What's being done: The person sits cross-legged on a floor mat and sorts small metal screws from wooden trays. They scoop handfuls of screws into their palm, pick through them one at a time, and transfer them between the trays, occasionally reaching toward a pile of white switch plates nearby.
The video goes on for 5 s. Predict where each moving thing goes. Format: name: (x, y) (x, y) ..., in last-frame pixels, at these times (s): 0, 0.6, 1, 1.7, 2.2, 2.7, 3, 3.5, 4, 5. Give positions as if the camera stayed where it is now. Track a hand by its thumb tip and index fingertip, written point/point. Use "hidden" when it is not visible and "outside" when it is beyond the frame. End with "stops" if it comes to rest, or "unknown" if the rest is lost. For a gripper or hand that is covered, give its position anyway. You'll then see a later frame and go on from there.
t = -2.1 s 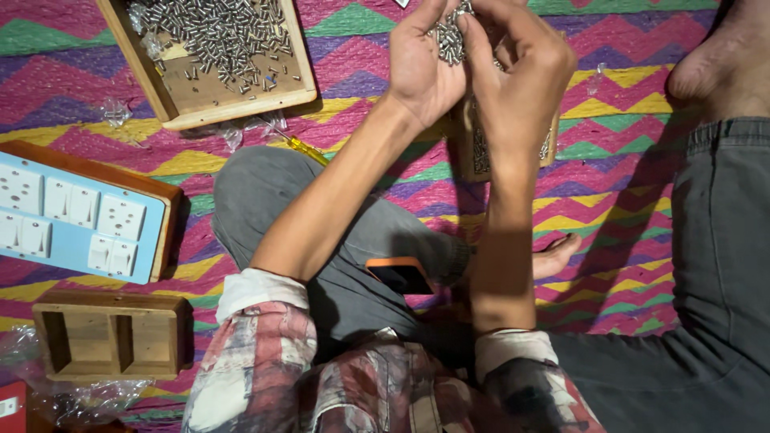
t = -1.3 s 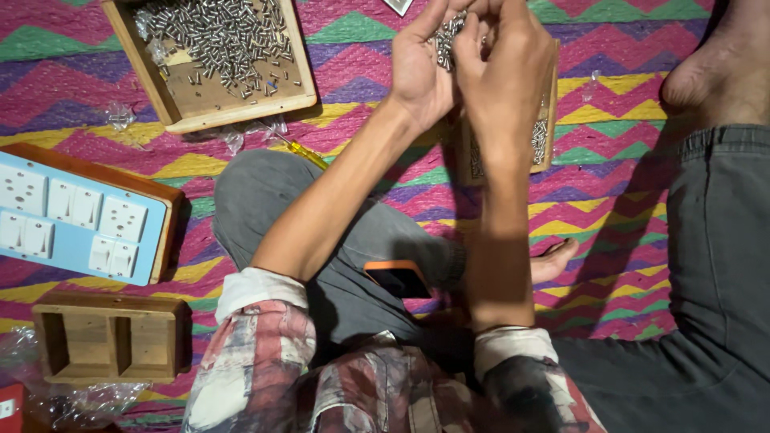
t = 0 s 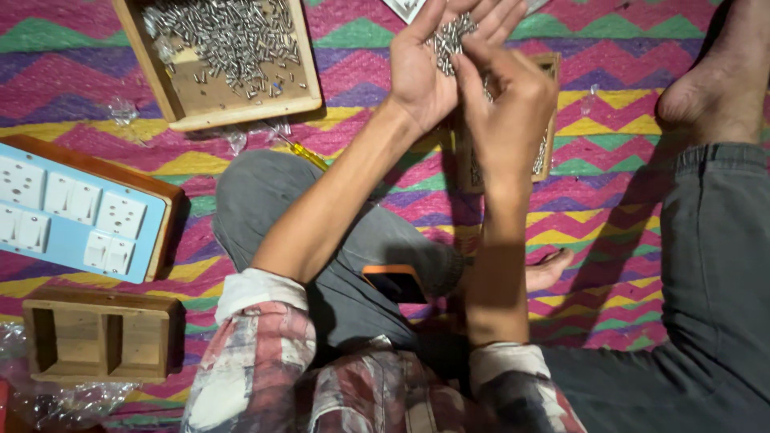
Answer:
handful of small metal screws: (449, 42) (450, 38) (452, 38) (452, 29) (436, 23) (439, 20) (437, 13) (444, 31) (457, 45) (446, 31)
left hand: outside outside outside outside outside outside outside outside outside/(478, 7) outside
right hand: (460, 57)/(472, 37) (470, 48)/(473, 40) (521, 60)/(496, 52) (442, 61)/(452, 43) (430, 51)/(451, 34) (426, 44)/(442, 33) (434, 44)/(455, 19) (501, 62)/(491, 75) (538, 83)/(520, 74) (449, 62)/(457, 45)

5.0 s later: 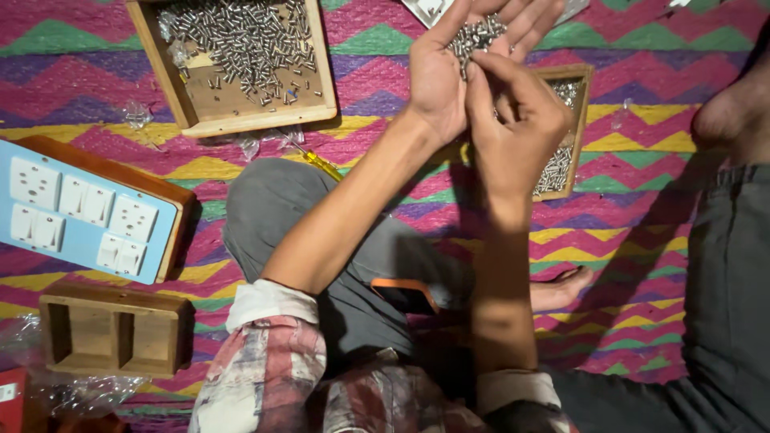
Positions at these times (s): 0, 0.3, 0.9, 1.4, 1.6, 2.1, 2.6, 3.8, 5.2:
handful of small metal screws: (474, 40) (477, 42) (478, 38) (477, 32) (484, 34) (487, 33) (483, 30) (484, 18) (385, 186)
few small metal screws: hidden hidden hidden (507, 114) hidden hidden hidden hidden (534, 119)
left hand: outside/(513, 4) outside outside outside outside outside outside outside (351, 123)/(409, 128)
right hand: (475, 74)/(486, 56) (576, 70)/(566, 58) (465, 85)/(475, 70) (530, 92)/(517, 87) (494, 78)/(486, 71) (474, 67)/(486, 67) (475, 64)/(491, 49) (464, 53)/(474, 31) (561, 50)/(536, 23)

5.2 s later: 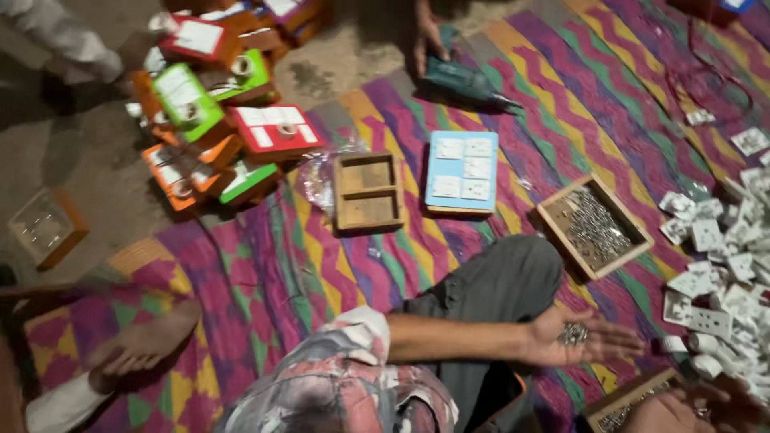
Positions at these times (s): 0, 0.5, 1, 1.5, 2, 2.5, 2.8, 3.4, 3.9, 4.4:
handful of small metal screws: (573, 334) (542, 345) (648, 389) (724, 387) (675, 395) (689, 386) (696, 378) (681, 370) (679, 376) (669, 374)
few small metal screws: (701, 413) outside outside (566, 303) hidden hidden hidden hidden hidden hidden
left hand: (602, 297)/(641, 329) (566, 313)/(606, 334) (685, 366)/(728, 408) (621, 274)/(648, 261) (713, 381)/(748, 426) (725, 366)/(769, 410) (728, 352)/outside (713, 339)/(757, 401) (715, 349)/(755, 411) (702, 351)/(743, 409)
right hand: (762, 394)/(752, 374) outside outside outside outside outside/(722, 431) (731, 427)/(749, 428) (704, 376)/(721, 378) (710, 380)/(731, 381) (699, 381)/(727, 391)

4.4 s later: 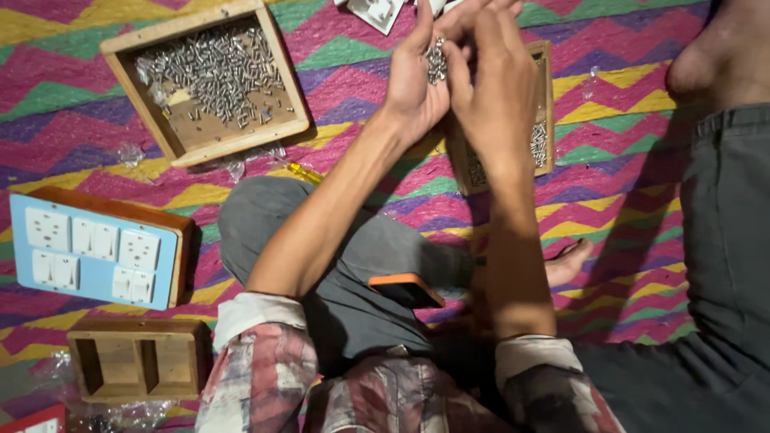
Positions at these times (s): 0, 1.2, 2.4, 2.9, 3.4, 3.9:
handful of small metal screws: (436, 61) (440, 46) (439, 55) (438, 56) (434, 59) (441, 53)
left hand: outside outside (430, 6)/(454, 23) (430, 14)/(461, 27) (428, 17)/(450, 31) (428, 7)/(447, 26)
right hand: (452, 46)/(472, 22) (550, 75)/(510, 50) (461, 53)/(473, 52) (457, 57)/(458, 49) (445, 52)/(450, 48) (504, 35)/(487, 38)

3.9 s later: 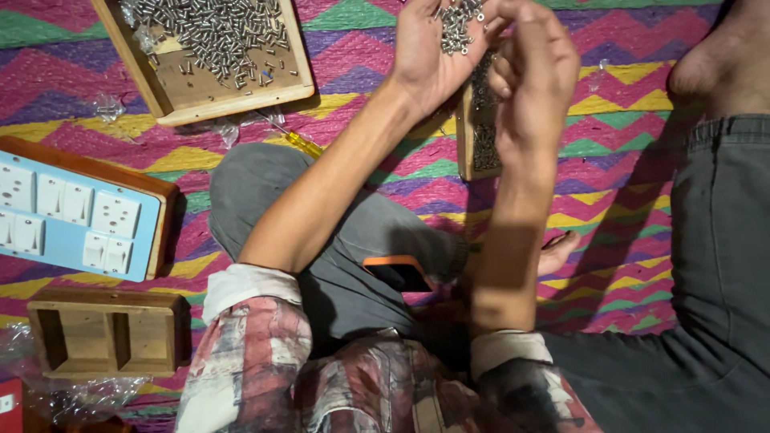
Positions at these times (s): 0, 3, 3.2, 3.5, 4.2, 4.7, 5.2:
right hand: (528, 13)/(509, 13) (466, 43)/(477, 29) (468, 43)/(475, 32) (476, 30)/(487, 30) (468, 26)/(480, 9) (471, 27)/(479, 18) (488, 14)/(485, 2)

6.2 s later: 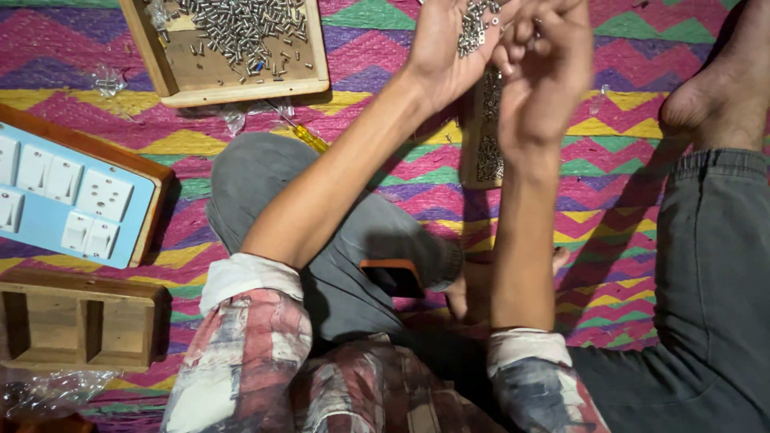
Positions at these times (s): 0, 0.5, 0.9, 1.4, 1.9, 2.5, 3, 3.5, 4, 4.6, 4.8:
handful of small metal screws: (474, 26) (465, 24) (458, 23) (467, 25) (470, 13) (472, 15) (474, 30) (467, 24) (464, 34) (473, 27) (472, 28)
left hand: outside/(496, 5) outside outside outside outside outside outside outside outside outside outside
right hand: (542, 9)/(529, 8) (463, 24)/(473, 1) (480, 10)/(484, 6) (479, 31)/(479, 20) (461, 20)/(475, 16) (461, 17)/(484, 24) (458, 14)/(476, 13) (540, 26)/(522, 27) (472, 17)/outside (557, 26)/(548, 11) (572, 37)/(565, 15)

